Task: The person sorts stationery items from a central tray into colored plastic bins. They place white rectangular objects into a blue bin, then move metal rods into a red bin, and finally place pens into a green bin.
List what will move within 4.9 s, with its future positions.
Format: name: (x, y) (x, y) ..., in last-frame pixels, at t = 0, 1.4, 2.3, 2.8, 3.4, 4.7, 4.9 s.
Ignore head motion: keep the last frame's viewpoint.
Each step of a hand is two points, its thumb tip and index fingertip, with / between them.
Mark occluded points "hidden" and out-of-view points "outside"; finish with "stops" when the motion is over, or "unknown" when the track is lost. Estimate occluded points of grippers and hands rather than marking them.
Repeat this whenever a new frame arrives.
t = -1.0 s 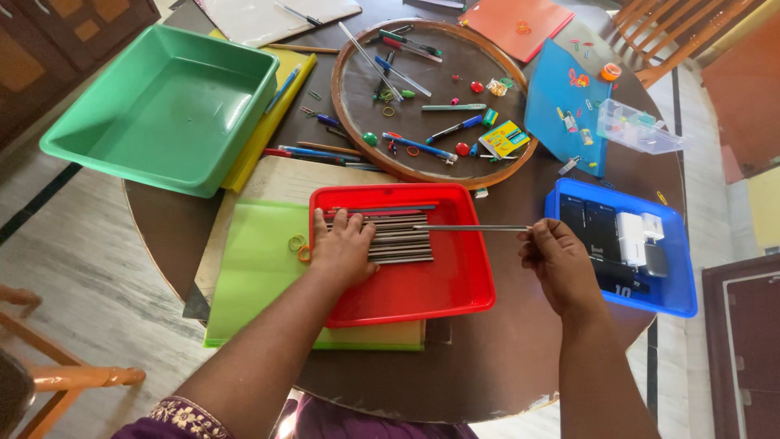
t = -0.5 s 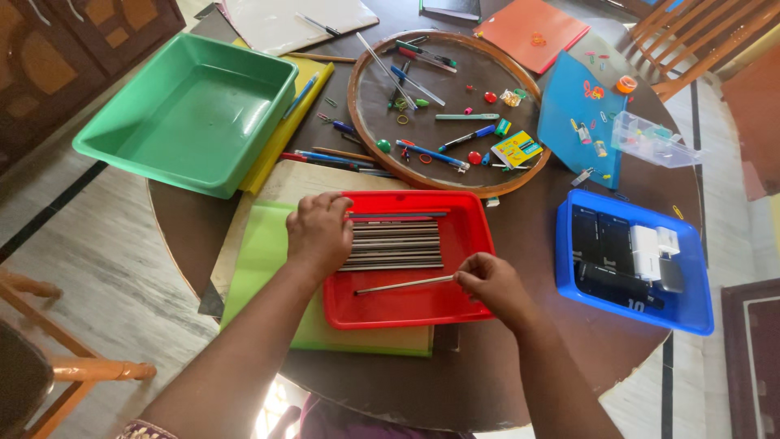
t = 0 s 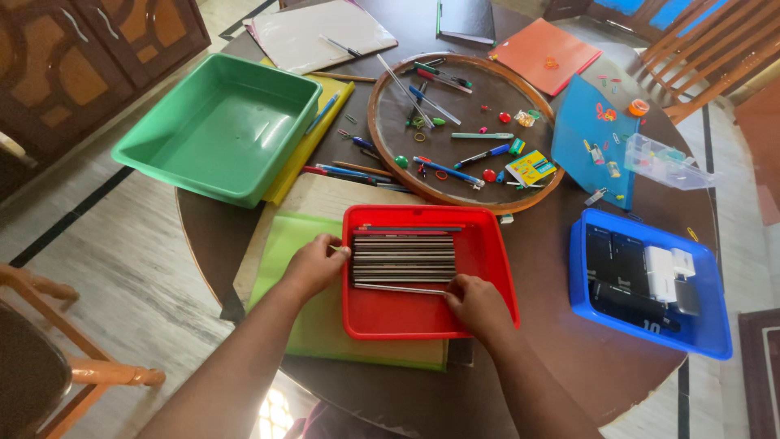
silver and black striped pencil: (400, 289) (365, 278) stops
orange pencil: (362, 168) (362, 168) (348, 122) (368, 286) (339, 262) stops
left hand: (346, 249)/(336, 242) (327, 231)/(318, 229) (326, 230)/(323, 235) stops
right hand: (446, 294)/(452, 290) (439, 208)/(442, 200) (347, 125)/(350, 118) (408, 304)/(413, 299) (395, 251)/(402, 249) (367, 164)/(365, 154) (363, 162)/(363, 157)

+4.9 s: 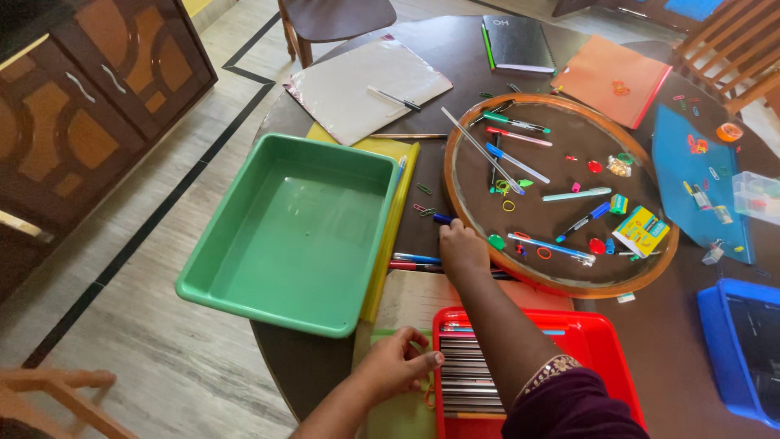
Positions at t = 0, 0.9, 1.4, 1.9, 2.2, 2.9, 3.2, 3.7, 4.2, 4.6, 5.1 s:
silver and black striped pencil: hidden (441, 244) (427, 240) (531, 259) (579, 351) (523, 413) (536, 426) (517, 413) (508, 416) (508, 414) (498, 414)
green plastic bin: (297, 232) (297, 232) (294, 222) (247, 223) (187, 238) (292, 225) (290, 236) (291, 245) stops
left hand: (440, 357)/(425, 349) (422, 356)/(411, 333) (347, 313)/(346, 272) (280, 293)/(268, 268) (217, 278)/(197, 263) (330, 303)/(321, 279) (367, 313)/(357, 276) (426, 358)/(417, 338) (431, 368)/(423, 350) stops
right hand: (449, 243)/(448, 235) (455, 242)/(445, 235) (419, 255)/(412, 245) (547, 252)/(607, 213) (612, 330)/(644, 303) (584, 429)/(583, 389) (496, 433)/(487, 419) (484, 418)/(475, 408) (473, 416)/(467, 407) (472, 414)/(466, 402) (500, 393)/(502, 383)

